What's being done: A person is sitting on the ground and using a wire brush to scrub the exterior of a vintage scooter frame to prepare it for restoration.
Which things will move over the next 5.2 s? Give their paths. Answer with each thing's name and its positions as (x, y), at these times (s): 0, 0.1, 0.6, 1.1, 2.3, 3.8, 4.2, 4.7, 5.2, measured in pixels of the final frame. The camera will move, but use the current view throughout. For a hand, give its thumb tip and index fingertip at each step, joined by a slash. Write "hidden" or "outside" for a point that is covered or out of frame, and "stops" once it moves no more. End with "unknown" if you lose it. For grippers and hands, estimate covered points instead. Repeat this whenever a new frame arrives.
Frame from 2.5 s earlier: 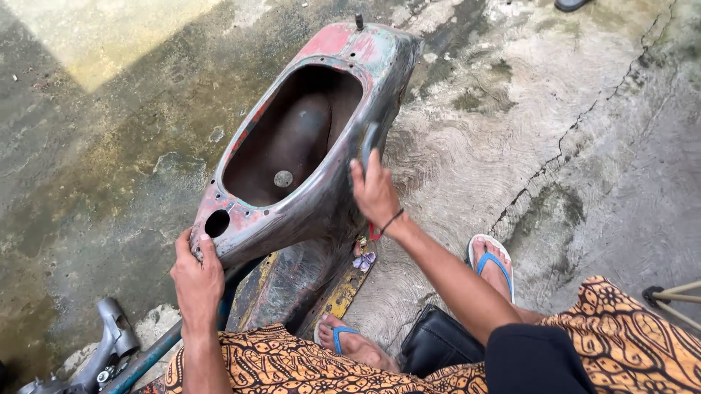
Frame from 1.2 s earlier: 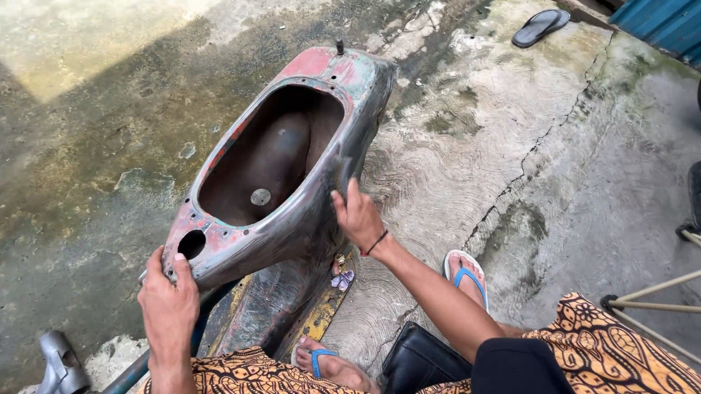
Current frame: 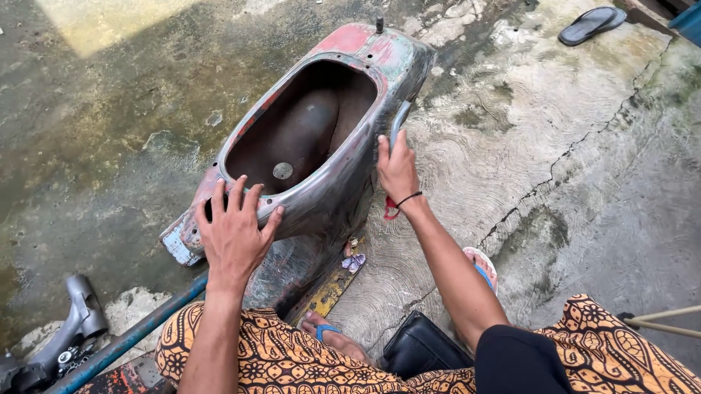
wire brush with red handle: (392, 155) (394, 153) (393, 156) (428, 172) (415, 157) (351, 196) (381, 175) stops
left hand: (281, 206)/(259, 188) (282, 205)/(260, 188) (281, 207)/(259, 191) (300, 207)/(278, 182) (303, 179)/(291, 191) (296, 180)/(284, 204) (293, 181)/(282, 206) (284, 186)/(274, 213) (280, 188)/(269, 215)
right hand: (383, 138)/(386, 141) (384, 136)/(389, 142) (387, 137)/(388, 144) (437, 149)/(437, 151) (418, 157)/(415, 156) (351, 200)/(359, 191) (372, 174)/(381, 165) (371, 173)/(380, 165) (371, 174)/(374, 170)

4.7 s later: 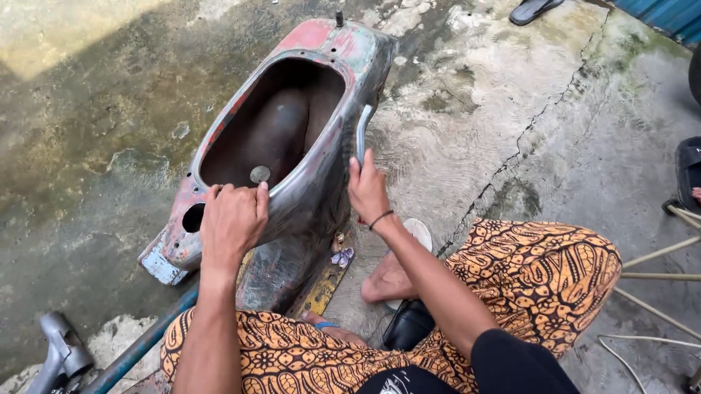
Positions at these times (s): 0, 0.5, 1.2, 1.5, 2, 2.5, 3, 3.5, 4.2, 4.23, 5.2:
wire brush with red handle: (360, 162) (356, 163) (346, 187) (363, 162) (363, 158) (360, 161) (358, 158) (350, 175) (311, 216) (314, 205) (327, 217)
right hand: (349, 166)/(356, 159) (349, 167)/(351, 164) (339, 191)/(342, 187) (353, 163)/(354, 162) (356, 159)/(353, 162) (350, 164)/(355, 159) (348, 161)/(353, 156) (343, 174)/(340, 177) (304, 217)/(313, 211) (308, 209)/(316, 202) (322, 204)/(320, 217)

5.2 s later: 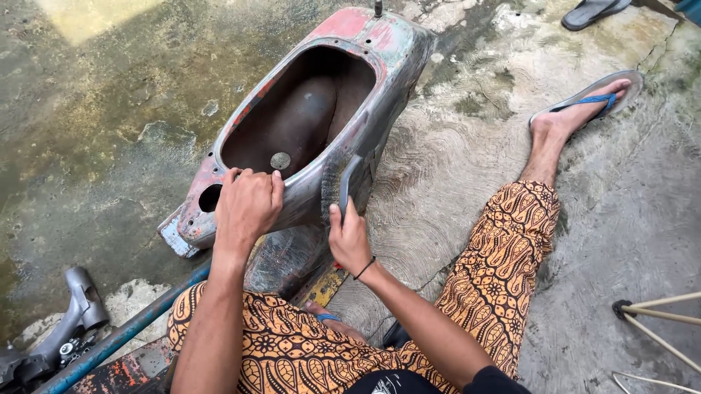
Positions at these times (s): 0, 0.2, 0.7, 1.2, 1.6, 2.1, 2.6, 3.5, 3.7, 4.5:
wire brush with red handle: (343, 210) (376, 163) (376, 158) (383, 151) (376, 160) (367, 152) (369, 171) (350, 210) (374, 167) (352, 207)
right hand: (339, 197)/(336, 209) (366, 157)/(362, 169) (369, 155)/(362, 168) (372, 146)/(367, 159) (366, 154)/(363, 167) (358, 156)/(359, 166) (362, 163)/(359, 175) (347, 200)/(342, 209) (362, 162)/(362, 171) (346, 202)/(350, 203)

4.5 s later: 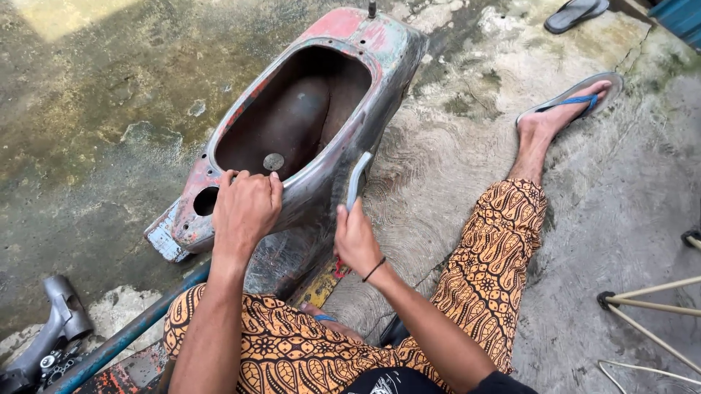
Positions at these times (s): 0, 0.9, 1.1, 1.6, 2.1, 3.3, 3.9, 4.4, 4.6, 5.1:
wire brush with red handle: (347, 209) (371, 157) (338, 208) (353, 185) (350, 205) (364, 186) (377, 168) (373, 179) (366, 197) (371, 190)
right hand: (342, 204)/(345, 206) (362, 162)/(371, 158) (332, 207)/(344, 198) (350, 183)/(358, 176) (350, 198)/(354, 193) (352, 186)/(358, 186) (364, 164)/(366, 170) (359, 175)/(360, 181) (355, 191)/(354, 196) (361, 185)/(362, 188)

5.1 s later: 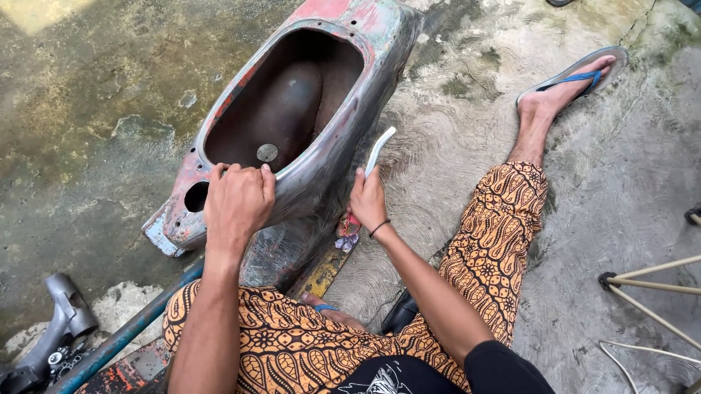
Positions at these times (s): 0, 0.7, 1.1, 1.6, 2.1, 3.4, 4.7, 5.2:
wire brush with red handle: (366, 176) (346, 201) (359, 165) (355, 171) (360, 162) (376, 123) (424, 216) (423, 212)
left hand: (264, 167)/(260, 194) (266, 167)/(261, 195) (266, 167)/(263, 196) (266, 169)/(262, 198) (264, 168)/(260, 197) (270, 169)/(266, 192) (371, 147)/(354, 108) (359, 161)/(353, 122)
right hand: (355, 172)/(356, 175) (334, 194)/(342, 190) (342, 165)/(347, 167) (338, 172)/(349, 165) (344, 157)/(361, 151) (360, 126)/(370, 123) (422, 208)/(418, 215) (419, 211)/(417, 212)

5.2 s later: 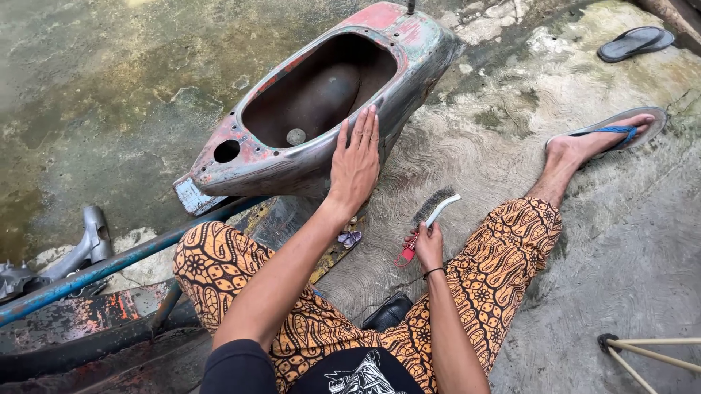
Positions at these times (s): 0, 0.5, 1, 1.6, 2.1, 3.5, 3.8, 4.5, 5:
wire brush with red handle: (426, 223) (417, 223) (413, 225) (416, 225) (421, 226) (411, 225) (412, 223) (384, 204) (400, 179)
left hand: (372, 154)/(375, 115) (331, 181)/(322, 139) (282, 188)/(266, 151) (344, 173)/(323, 136) (405, 152)/(416, 136) (230, 231)/(218, 221) (247, 251)/(213, 226) (257, 171)/(244, 144) (258, 119)/(238, 117)
right hand: (422, 222)/(420, 223) (415, 222)/(413, 221) (410, 222)/(409, 221) (414, 224)/(412, 222) (418, 225)/(416, 225) (408, 224)/(406, 224) (406, 223)/(406, 224) (381, 215)/(386, 199) (396, 188)/(395, 182)

